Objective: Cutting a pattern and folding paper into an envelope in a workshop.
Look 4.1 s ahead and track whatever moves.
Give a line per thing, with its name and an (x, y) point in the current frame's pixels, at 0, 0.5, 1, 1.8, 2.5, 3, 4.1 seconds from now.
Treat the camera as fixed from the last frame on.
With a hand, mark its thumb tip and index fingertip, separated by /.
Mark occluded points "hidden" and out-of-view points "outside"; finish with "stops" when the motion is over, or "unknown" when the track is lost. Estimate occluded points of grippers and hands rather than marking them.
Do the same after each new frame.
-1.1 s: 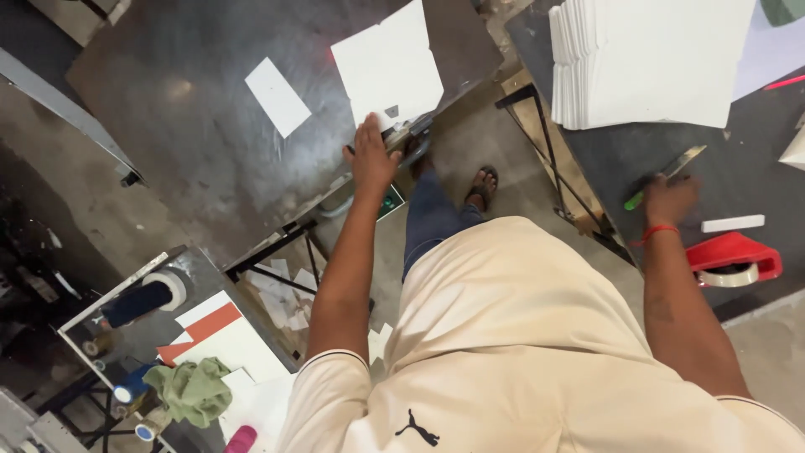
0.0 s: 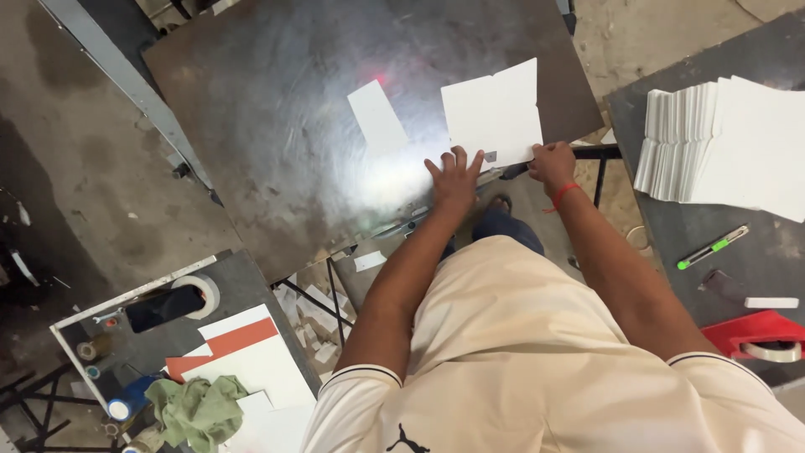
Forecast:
white creased envelope blank: (493, 116) (493, 107) (490, 99) (493, 97) (439, 170) (422, 168) (392, 118)
left hand: (475, 199)/(479, 150) (472, 189)/(476, 140) (467, 175)/(474, 134) (466, 173)/(469, 128) (386, 163)/(390, 158) (382, 166)/(379, 165) (368, 128)/(343, 103)
right hand: (535, 142)/(536, 150) (534, 135)/(534, 143) (531, 126)/(532, 132) (533, 108)/(542, 115) (472, 148)/(479, 106) (444, 142)/(443, 140) (416, 109)/(414, 80)

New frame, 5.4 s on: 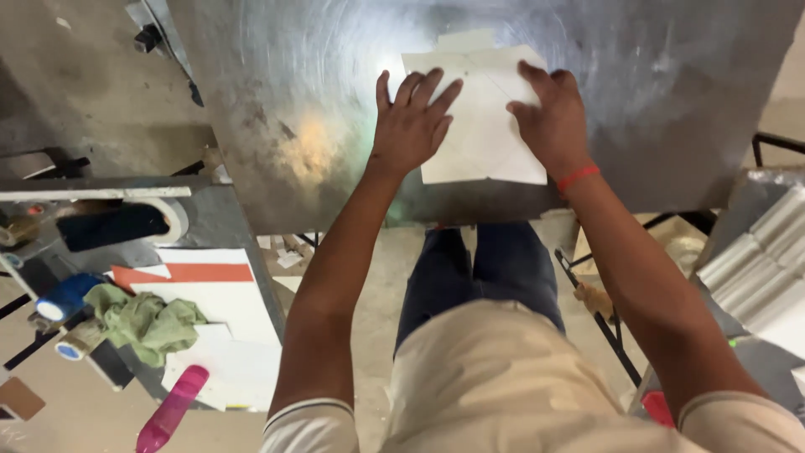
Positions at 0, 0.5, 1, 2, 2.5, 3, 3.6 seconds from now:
white creased envelope blank: (481, 116) (460, 127) (454, 142) stops
left hand: (446, 117)/(454, 81) (437, 133)/(441, 98) (432, 144)/(437, 111) (434, 144)/(441, 111) (428, 145)/(430, 114) (428, 149)/(429, 115) (439, 145)/(439, 111)
right hand: (511, 108)/(524, 65) (505, 106)/(506, 86) (497, 117)/(498, 95) (497, 127)/(498, 106) (493, 125)/(493, 106) stops

